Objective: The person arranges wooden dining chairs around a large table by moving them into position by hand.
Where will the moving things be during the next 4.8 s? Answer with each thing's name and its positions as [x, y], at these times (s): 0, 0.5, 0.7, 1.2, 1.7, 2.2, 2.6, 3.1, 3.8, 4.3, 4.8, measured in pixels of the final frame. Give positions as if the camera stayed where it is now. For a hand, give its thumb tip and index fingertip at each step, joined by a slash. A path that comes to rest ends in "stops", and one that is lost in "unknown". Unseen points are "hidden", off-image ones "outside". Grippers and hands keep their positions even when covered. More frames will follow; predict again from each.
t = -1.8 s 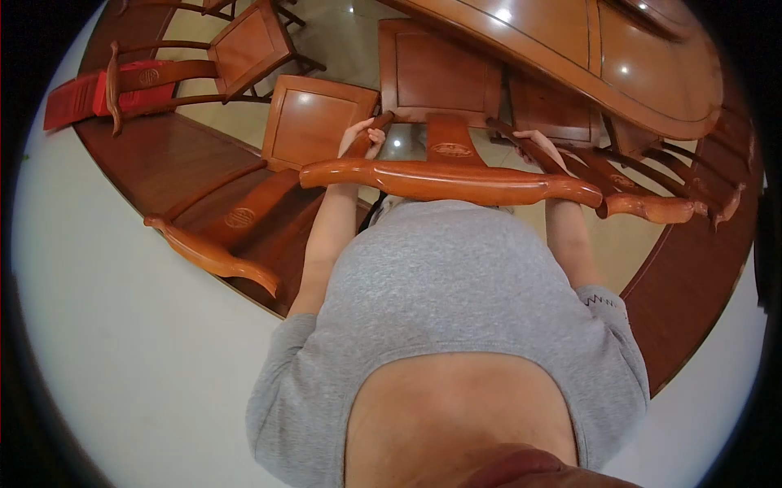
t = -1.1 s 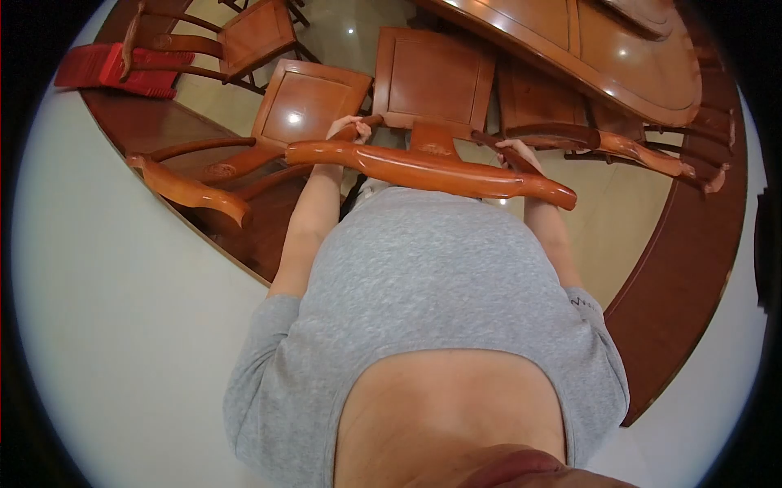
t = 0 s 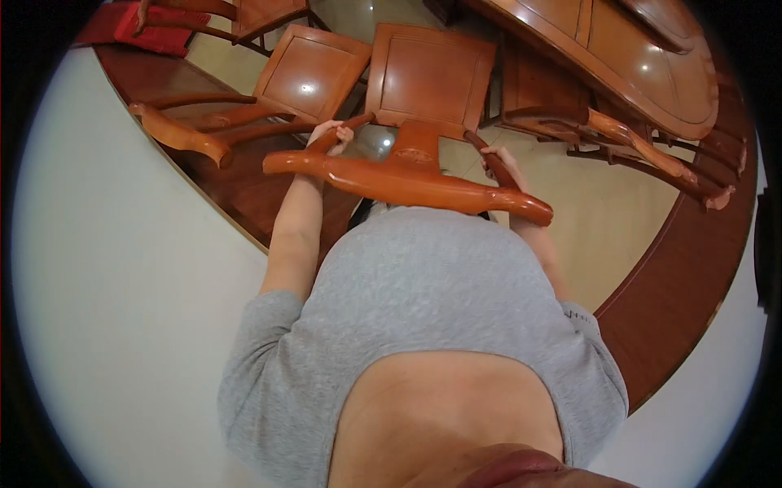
wooden dining chair: [424, 115] [441, 106] [437, 111] [430, 108] [428, 109] [428, 107] [431, 111] [431, 117] [433, 119] [452, 119] [452, 119]
left hand: [339, 122]/[355, 125] [358, 112]/[367, 117] [354, 111]/[364, 116] [342, 111]/[349, 116] [344, 108]/[355, 114] [345, 108]/[358, 115] [344, 106]/[361, 116] [343, 107]/[361, 118] [341, 125]/[359, 123] [402, 146]/[408, 148] [435, 171]/[432, 170]
right hand: [492, 152]/[489, 156] [511, 141]/[508, 146] [496, 145]/[494, 150] [499, 128]/[497, 138] [496, 146]/[490, 137] [503, 128]/[496, 136] [503, 128]/[498, 138] [496, 140]/[493, 146] [487, 147]/[483, 153] [506, 164]/[498, 170] [592, 144]/[591, 144]

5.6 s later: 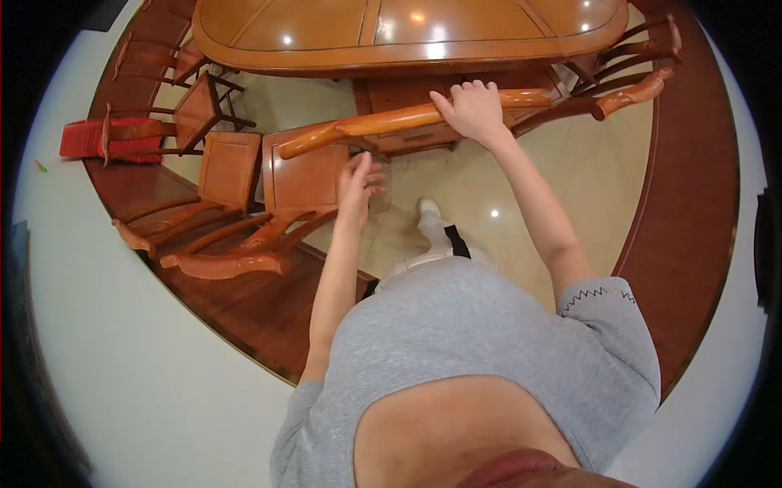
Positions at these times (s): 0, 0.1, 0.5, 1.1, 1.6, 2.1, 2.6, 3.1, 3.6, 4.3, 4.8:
wooden dining chair: [409, 110] [411, 116] [420, 169] [425, 204] [434, 206] [433, 210] [429, 202] [428, 192] [427, 187] stops
left hand: [368, 159]/[370, 160] [351, 163]/[363, 160] [345, 255]/[361, 256] [364, 311]/[374, 316] [369, 309]/[377, 316] [366, 309]/[374, 315] [358, 299]/[365, 295] [350, 281]/[359, 268] [350, 272]/[359, 261] [346, 264]/[357, 255] [342, 261]/[353, 253]
right hand: [436, 98]/[460, 100] [441, 119]/[466, 120] [447, 250]/[469, 241] [463, 320]/[484, 307] [477, 318]/[501, 307] [478, 316]/[492, 304] [477, 296]/[499, 293] [470, 267]/[492, 261] [468, 258]/[486, 251] [463, 250]/[479, 243] [456, 246]/[473, 240]

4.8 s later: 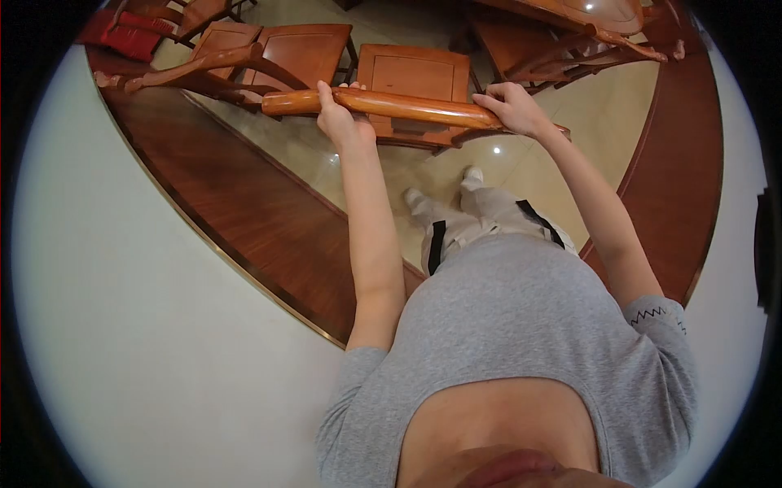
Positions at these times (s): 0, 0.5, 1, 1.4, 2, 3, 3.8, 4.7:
wooden dining chair: [412, 105] [409, 105] [390, 99] [373, 90] stops
wooden dining chair: [528, 49] [528, 49] [528, 49] [528, 49] [528, 49] [545, 23] [552, 56] [562, 98]
left hand: [316, 86]/[333, 85] [317, 80]/[333, 80] [262, 61]/[280, 61] [374, 73]/[374, 84] [490, 56]/[489, 66] [503, 13]/[509, 16] [520, 63]/[527, 70] [537, 118]/[543, 125]
right hand: [476, 97]/[492, 107] [472, 90]/[488, 101] [422, 52]/[428, 50] [507, 166]/[508, 156] [550, 173]/[549, 174] [607, 26]/[613, 22] [610, 75]/[611, 83] [617, 134]/[617, 141]

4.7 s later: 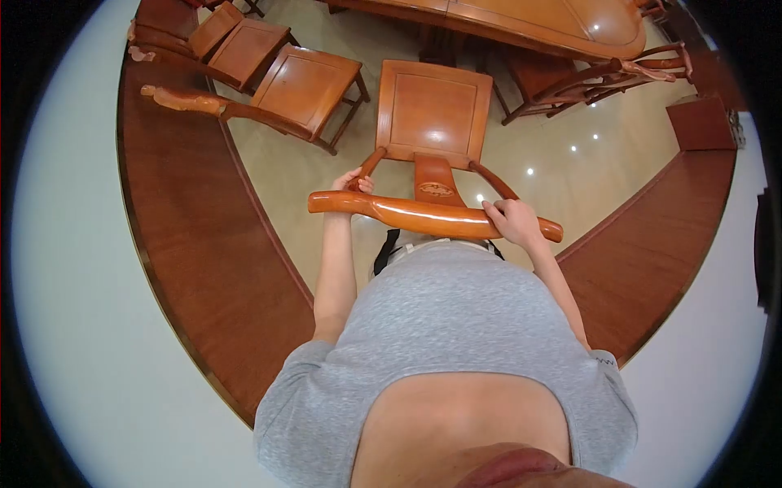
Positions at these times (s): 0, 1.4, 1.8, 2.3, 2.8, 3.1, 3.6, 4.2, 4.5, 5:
wooden dining chair: [433, 144] [426, 154] [426, 155] [426, 155] [426, 154] [423, 151] [428, 151] [425, 164] stops
wooden dining chair: [556, 77] [556, 77] [556, 77] [556, 77] [556, 77] [556, 77] [556, 77] [556, 77] [556, 77] [567, 102]
left hand: [358, 167]/[364, 177] [352, 153]/[352, 156] [352, 151]/[354, 152] [348, 156]/[359, 157] [350, 155]/[357, 158] [341, 155]/[347, 158] [460, 217]/[464, 223] [547, 183]/[547, 189] [567, 136]/[568, 146] [584, 86]/[592, 92]
right hand: [486, 205]/[496, 218] [485, 189]/[493, 205] [486, 189]/[493, 203] [487, 187]/[493, 200] [492, 187]/[501, 194] [493, 183]/[502, 187] [537, 231]/[545, 210] [583, 224]/[582, 223] [616, 196]/[615, 201] [651, 143]/[651, 142]

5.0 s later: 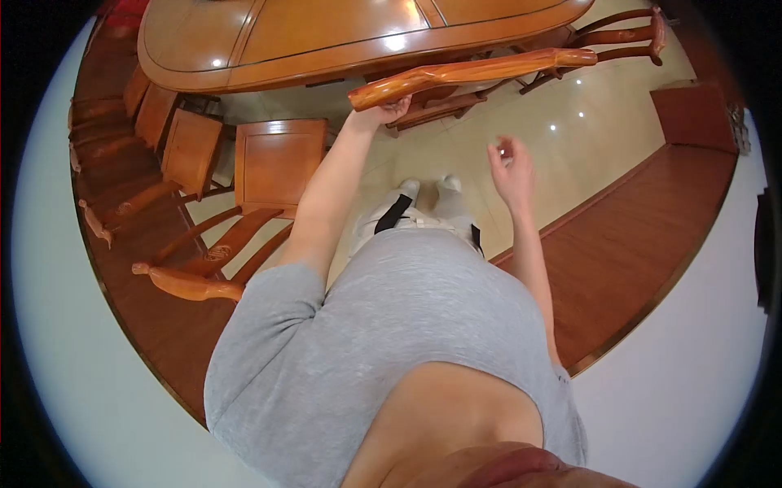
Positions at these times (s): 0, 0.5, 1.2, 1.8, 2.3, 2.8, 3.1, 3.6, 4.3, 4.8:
wooden dining chair: [446, 88] [437, 85] [448, 135] [459, 181] [460, 200] [464, 200] stops
left hand: [383, 78]/[401, 82] [368, 85]/[379, 84] [423, 195]/[426, 196] [429, 254]/[435, 248] [432, 271]/[434, 273] [430, 263]/[438, 266] [424, 260]/[432, 268] [420, 253]/[427, 258] [426, 261]/[430, 264] [416, 256]/[423, 256]
right hand: [492, 144]/[503, 139] [516, 50]/[527, 52] [533, 196]/[548, 199] [540, 264]/[555, 265] [543, 281]/[557, 281] [548, 271]/[564, 271] [544, 273]/[558, 269] [542, 270]/[557, 268] [546, 270]/[561, 269] [552, 267]/[561, 264]

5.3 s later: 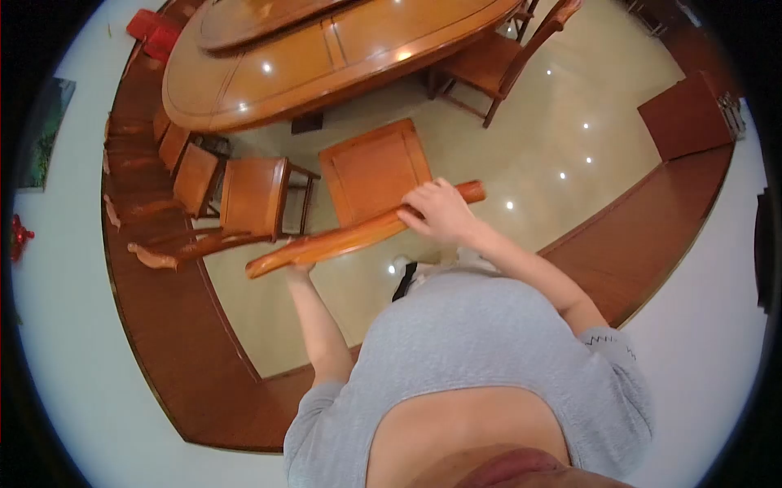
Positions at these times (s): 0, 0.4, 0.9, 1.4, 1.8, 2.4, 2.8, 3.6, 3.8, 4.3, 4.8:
wooden dining chair: [495, 67] [495, 67] [495, 67] [495, 67] [499, 59] [502, 62] [518, 76] [558, 110] [562, 113] [567, 116] [556, 109]
left hand: [292, 237]/[298, 230] [426, 234]/[427, 236] [492, 171]/[493, 174] [525, 39]/[522, 49] [533, 27]/[533, 31] [541, 40]/[544, 43] [576, 71]/[580, 72] [627, 127]/[624, 126] [626, 129]/[624, 128] [627, 124]/[629, 127] [603, 108]/[607, 108]
right hand: [405, 213]/[417, 207] [538, 208]/[541, 199] [588, 202]/[590, 206] [621, 125]/[621, 128] [608, 50]/[607, 42] [574, 8]/[574, 9] [608, 43]/[607, 45] [656, 97]/[656, 98] [659, 96]/[659, 98] [657, 90]/[657, 92] [639, 67]/[638, 70]

